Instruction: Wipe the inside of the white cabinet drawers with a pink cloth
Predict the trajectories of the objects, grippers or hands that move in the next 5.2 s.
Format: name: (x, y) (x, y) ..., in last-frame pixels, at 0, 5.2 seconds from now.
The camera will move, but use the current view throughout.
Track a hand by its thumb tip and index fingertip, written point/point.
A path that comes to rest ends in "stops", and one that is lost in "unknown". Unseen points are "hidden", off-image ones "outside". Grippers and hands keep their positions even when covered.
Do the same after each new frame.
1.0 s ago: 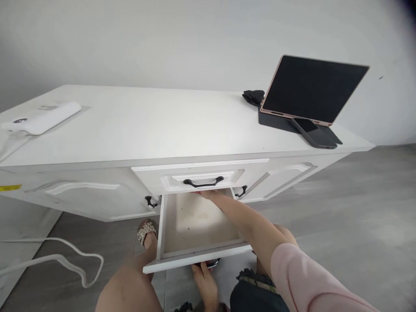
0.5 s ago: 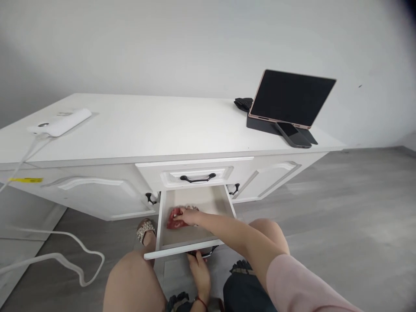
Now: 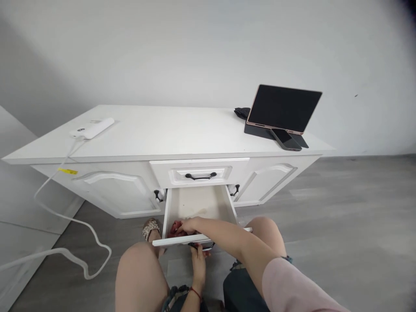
white drawer with black handle, stained inside: (200, 240) (201, 221)
left hand: (201, 242)/(199, 243) (201, 225)/(198, 230)

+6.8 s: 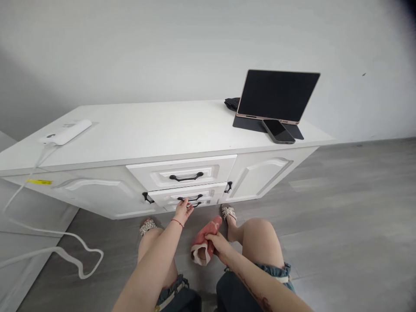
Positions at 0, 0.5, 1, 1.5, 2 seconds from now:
pink cloth: (205, 241) (205, 236) (206, 253) (213, 286) outside
left hand: (188, 198)/(186, 202) (189, 194)/(187, 199) (201, 243)/(207, 239) (197, 278)/(185, 262) outside/(192, 299)
right hand: (206, 238)/(205, 233) (205, 233)/(204, 228) (210, 252)/(206, 245) (213, 279)/(211, 274) outside

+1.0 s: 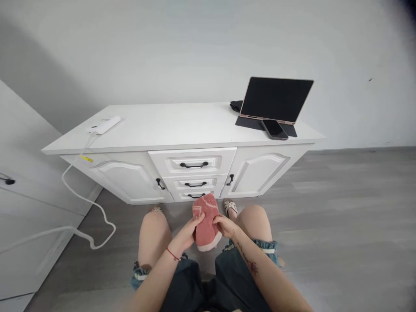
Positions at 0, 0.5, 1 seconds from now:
pink cloth: (207, 222) (211, 246) (198, 270)
left hand: (203, 213)/(208, 212) (199, 240)/(190, 230) (191, 258)/(195, 248)
right hand: (210, 221)/(207, 217) (211, 239)/(210, 237) (198, 262)/(193, 254)

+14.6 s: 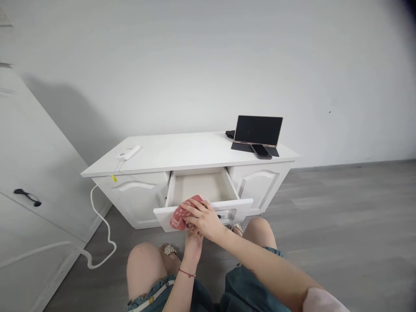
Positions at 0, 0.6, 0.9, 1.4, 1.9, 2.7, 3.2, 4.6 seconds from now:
pink cloth: (185, 212) (234, 213) (229, 221) (197, 233) (177, 215) (248, 213) (240, 223) (235, 234)
white drawer with black handle: (204, 214) (203, 217) (203, 216) (204, 215) (204, 215) (203, 214) (202, 213) (199, 180)
right hand: (189, 224)/(184, 220) (239, 221)/(232, 216) (228, 229)/(233, 219) (196, 229)/(199, 227) (183, 216)/(178, 212) (246, 213)/(240, 208) (241, 220)/(239, 220) (237, 230)/(233, 228)

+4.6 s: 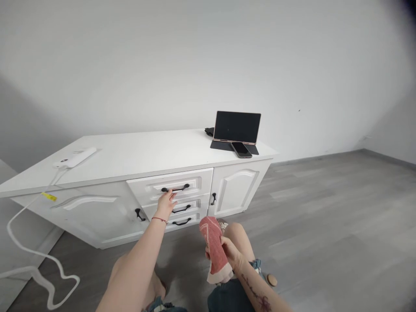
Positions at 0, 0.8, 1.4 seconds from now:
left hand: (173, 189)/(170, 192) (173, 216)/(171, 215) (179, 212)/(177, 213)

